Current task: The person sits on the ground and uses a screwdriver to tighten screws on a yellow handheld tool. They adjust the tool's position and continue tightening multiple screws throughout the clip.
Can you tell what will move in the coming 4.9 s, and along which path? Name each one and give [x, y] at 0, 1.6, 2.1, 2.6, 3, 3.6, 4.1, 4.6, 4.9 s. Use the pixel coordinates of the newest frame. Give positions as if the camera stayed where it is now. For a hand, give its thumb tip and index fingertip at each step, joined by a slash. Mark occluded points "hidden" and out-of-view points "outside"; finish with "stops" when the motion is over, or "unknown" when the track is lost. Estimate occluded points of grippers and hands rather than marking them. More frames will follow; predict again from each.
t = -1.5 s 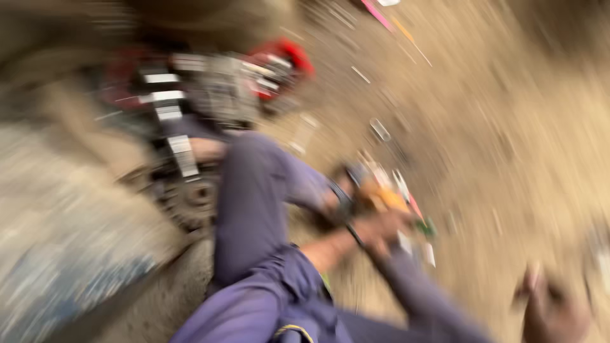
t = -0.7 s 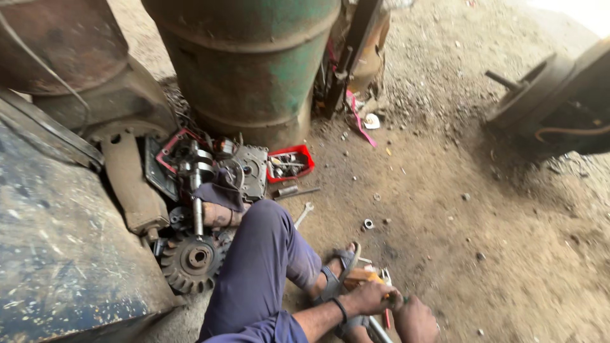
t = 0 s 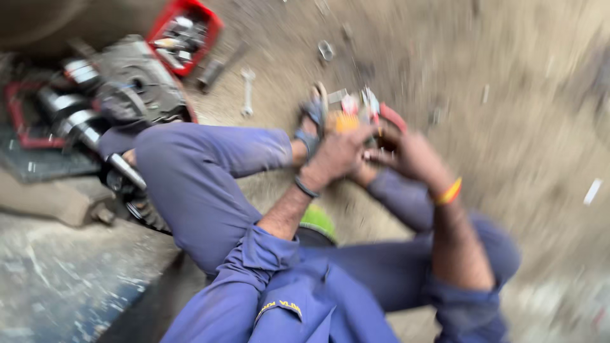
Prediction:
green-handled screwdriver: hidden [350, 151] [358, 153] [367, 147] [375, 143] [353, 148] [361, 152] stops
left hand: [366, 148]/[375, 130] [347, 162]/[337, 150] [357, 158]/[352, 146] [350, 152]/[369, 133] [349, 160]/[368, 148] [357, 160]/[342, 143] [365, 165]/[370, 143] [372, 159]/[363, 140] [366, 167]/[361, 140]

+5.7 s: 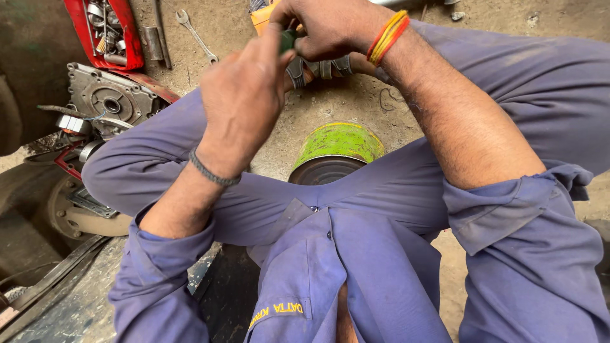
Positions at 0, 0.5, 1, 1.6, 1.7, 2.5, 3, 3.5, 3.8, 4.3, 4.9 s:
green-handled screwdriver: [287, 41] [267, 48] [262, 47] [263, 45] [265, 47] [259, 42] [251, 46] [251, 46] [265, 49] [256, 47] [261, 44]
left hand: [294, 59]/[273, 27] [268, 66]/[254, 29] [263, 65]/[251, 30] [260, 64]/[251, 27] [259, 66]/[252, 28] [256, 73]/[259, 31] [266, 77]/[262, 37] [261, 75]/[262, 36] [273, 74]/[251, 51] [265, 71]/[245, 27] [275, 63]/[251, 45]
right hand: [300, 46]/[275, 27] [285, 54]/[260, 42] [283, 52]/[259, 38] [280, 52]/[264, 36] [281, 51]/[261, 35] [280, 51]/[260, 32] [278, 53]/[265, 35] [273, 54]/[264, 35] [273, 59]/[260, 36] [263, 53]/[256, 34] [262, 58]/[250, 32]

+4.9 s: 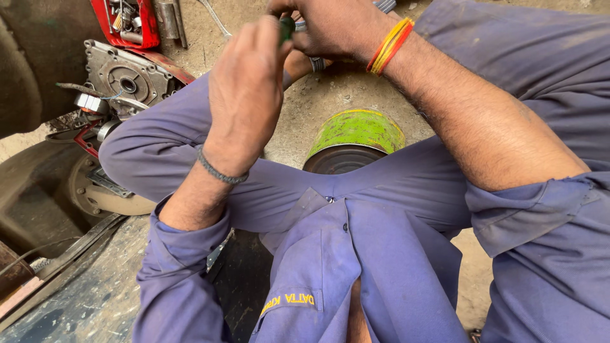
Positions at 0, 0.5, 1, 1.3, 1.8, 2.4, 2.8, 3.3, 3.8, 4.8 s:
green-handled screwdriver: [285, 29] [278, 30] [277, 27] [282, 22] [287, 19] [290, 28] [285, 31] [279, 28] [277, 31] [277, 11]
left hand: [298, 49]/[275, 29] [297, 31]/[265, 35] [286, 56]/[284, 31] [292, 35]/[267, 16] [309, 63]/[298, 23] [296, 55]/[283, 20] [299, 36]/[272, 30] [296, 34]/[265, 24] [297, 34]/[258, 38] unknown
right hand: [284, 43]/[272, 14] [286, 38]/[273, 16] [289, 36]/[284, 19] [283, 33]/[282, 14] [293, 30]/[286, 23] [299, 31]/[291, 26] [294, 41]/[283, 15] [299, 35]/[282, 10] [289, 38]/[278, 15] [289, 29]/[298, 17]

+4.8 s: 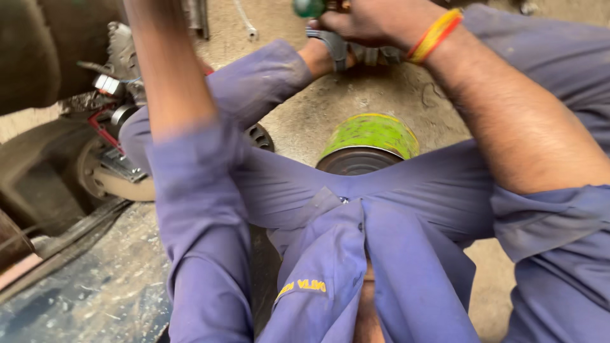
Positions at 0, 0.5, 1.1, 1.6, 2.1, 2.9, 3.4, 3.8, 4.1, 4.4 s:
green-handled screwdriver: [308, 7] [312, 8] [320, 11] [317, 4] [322, 7] [309, 24] [322, 25] [334, 20] [331, 18] [337, 16]
yellow-orange handheld power tool: hidden hidden outside outside outside outside outside outside stops
right hand: [318, 25]/[328, 14] [310, 23]/[312, 3] [321, 23]/outside [340, 13]/outside [334, 17]/outside [322, 32]/[304, 10] [335, 33]/[319, 12] [346, 21]/[342, 13] [343, 22]/[343, 18] [343, 22]/[344, 20]

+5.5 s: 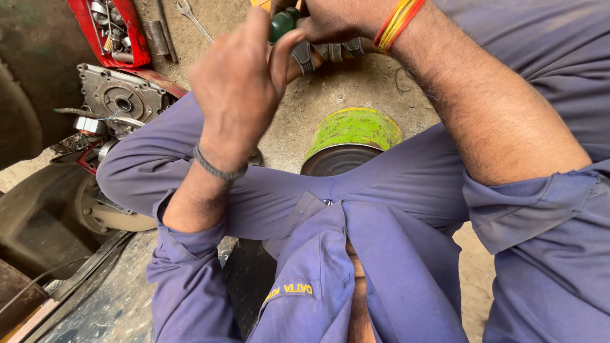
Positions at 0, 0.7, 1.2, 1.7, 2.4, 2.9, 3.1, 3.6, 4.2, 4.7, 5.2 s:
green-handled screwdriver: [283, 25] [286, 23] [208, 55] [324, 69] [315, 25] [316, 22] outside outside outside outside [294, 5]
yellow-orange handheld power tool: [267, 6] [269, 3] [299, 8] [324, 19] outside outside outside outside outside outside outside
left hand: [302, 42]/[272, 12] [295, 47]/[273, 10] [135, 16]/[137, 21] outside/[293, 10] outside/[311, 3] outside outside outside outside [328, 8]/outside [302, 4]/[293, 5]
right hand: [283, 38]/[281, 13] [307, 28]/[307, 13] [330, 32]/[341, 10] outside outside outside outside outside outside outside outside

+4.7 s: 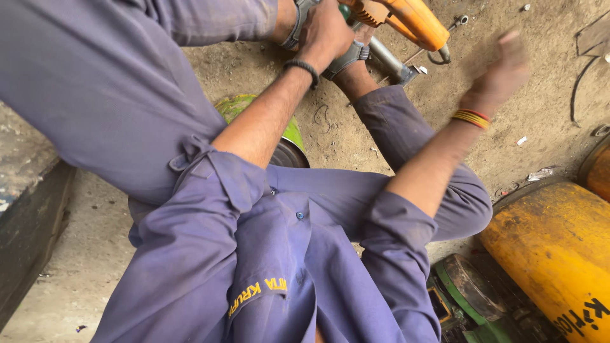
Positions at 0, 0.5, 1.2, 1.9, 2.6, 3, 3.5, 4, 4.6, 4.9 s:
green-handled screwdriver: [344, 12] outside outside [392, 16] [415, 14] [420, 10] outside [424, 3] [373, 26] [374, 19]
yellow-orange handheld power tool: [398, 15] outside [418, 15] [392, 1] outside outside [426, 0] outside outside outside
left hand: [345, 28]/[340, 4] [349, 9]/outside outside [382, 22]/[388, 6] [409, 26]/outside [410, 20]/[411, 1] [412, 18]/outside [399, 16]/[401, 7] [368, 46]/[364, 13] [369, 31]/[363, 29]
right hand: [511, 30]/[504, 26] [379, 19]/outside [481, 6]/[438, 9] outside/[412, 9] [476, 4]/[445, 0] [465, 9]/outside [470, 18]/outside outside outside outside

